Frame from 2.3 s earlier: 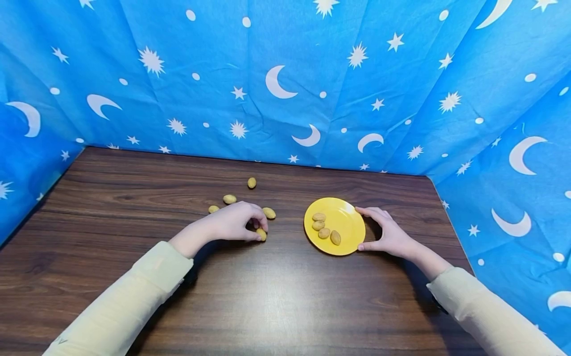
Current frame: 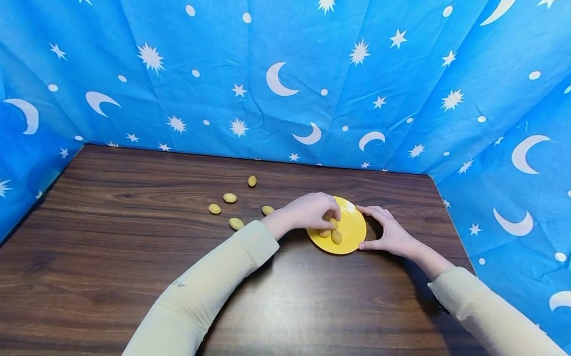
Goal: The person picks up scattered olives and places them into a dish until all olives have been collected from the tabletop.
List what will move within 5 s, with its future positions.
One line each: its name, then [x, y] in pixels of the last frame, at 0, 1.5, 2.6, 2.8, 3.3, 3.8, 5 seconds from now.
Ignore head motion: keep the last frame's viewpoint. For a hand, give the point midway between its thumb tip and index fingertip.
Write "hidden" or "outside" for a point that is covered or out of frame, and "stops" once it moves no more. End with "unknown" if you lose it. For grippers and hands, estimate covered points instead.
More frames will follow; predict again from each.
yellow-green olive: [268, 210] [268, 210] [268, 210] [268, 210] [270, 211] [280, 207] [326, 207]
left hand: [323, 223] [293, 204] [260, 211] [259, 211] [259, 211] [269, 206] [314, 206]

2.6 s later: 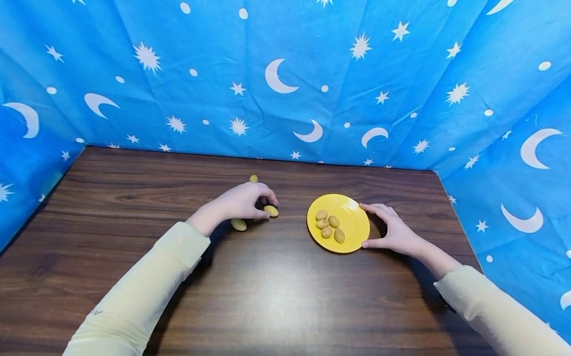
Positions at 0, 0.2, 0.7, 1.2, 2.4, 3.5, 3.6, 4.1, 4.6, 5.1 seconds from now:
yellow-green olive: [271, 211] [271, 211] [271, 211] [282, 206] [328, 206] [333, 210] stops
left hand: [261, 211] [260, 211] [261, 211] [271, 206] [317, 205] [321, 208] [320, 207] [309, 198] [284, 183] [263, 176]

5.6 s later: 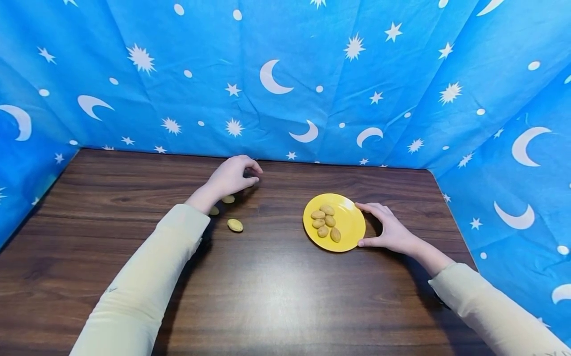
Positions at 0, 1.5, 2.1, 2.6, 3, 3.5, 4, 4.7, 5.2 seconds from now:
yellow-green olive: hidden [253, 178] [282, 183] [309, 193] [331, 205] [343, 221] [344, 230] stops
left hand: [248, 176] [245, 178] [274, 185] [301, 194] [322, 207] [334, 221] [333, 230] [333, 231] [327, 223]

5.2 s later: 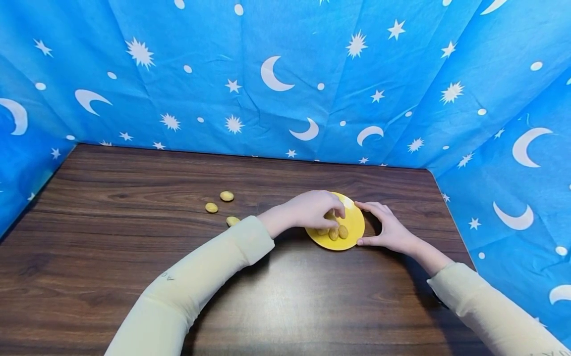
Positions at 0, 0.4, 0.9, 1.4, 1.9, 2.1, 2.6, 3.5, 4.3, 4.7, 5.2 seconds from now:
yellow-green olive: [232, 221] [232, 221] [232, 221] [232, 221] [232, 221] [232, 221] [232, 221] [235, 222] [250, 218] [271, 214] [293, 206]
left hand: [327, 221] [312, 214] [286, 208] [268, 208] [249, 209] [244, 211] [233, 220] [227, 223] [242, 219] [263, 215] [285, 206]

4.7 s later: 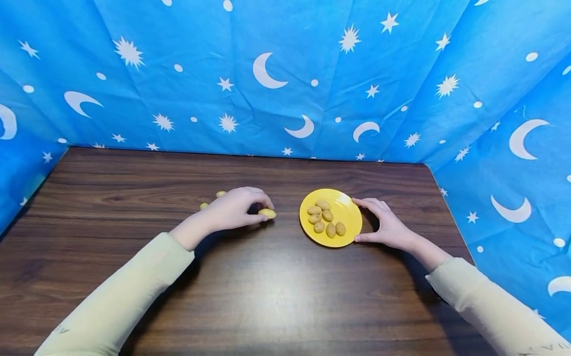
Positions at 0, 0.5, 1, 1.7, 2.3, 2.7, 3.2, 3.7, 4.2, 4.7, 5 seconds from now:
yellow-green olive: [267, 214] [289, 204] [311, 201] [329, 204] [334, 209] stops
left hand: [259, 215] [281, 205] [302, 201] [319, 203] [324, 208] [322, 206] [299, 198] [268, 190] [237, 186] [222, 188] [217, 191]

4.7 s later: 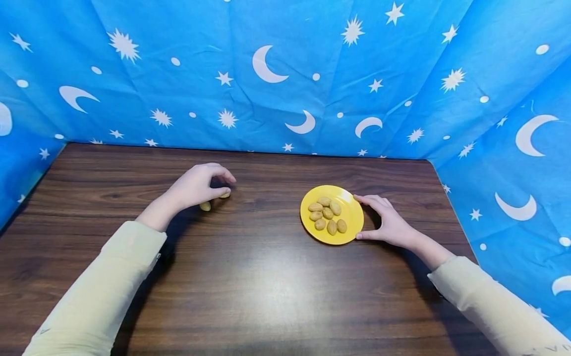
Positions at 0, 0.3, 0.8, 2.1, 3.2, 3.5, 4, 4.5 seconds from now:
yellow-green olive: [224, 194] [224, 194] [223, 192] [244, 187] [289, 188] [304, 190] [325, 196] [343, 205]
left hand: [222, 186] [216, 188] [213, 191] [233, 187] [278, 188] [293, 190] [315, 196] [331, 204]

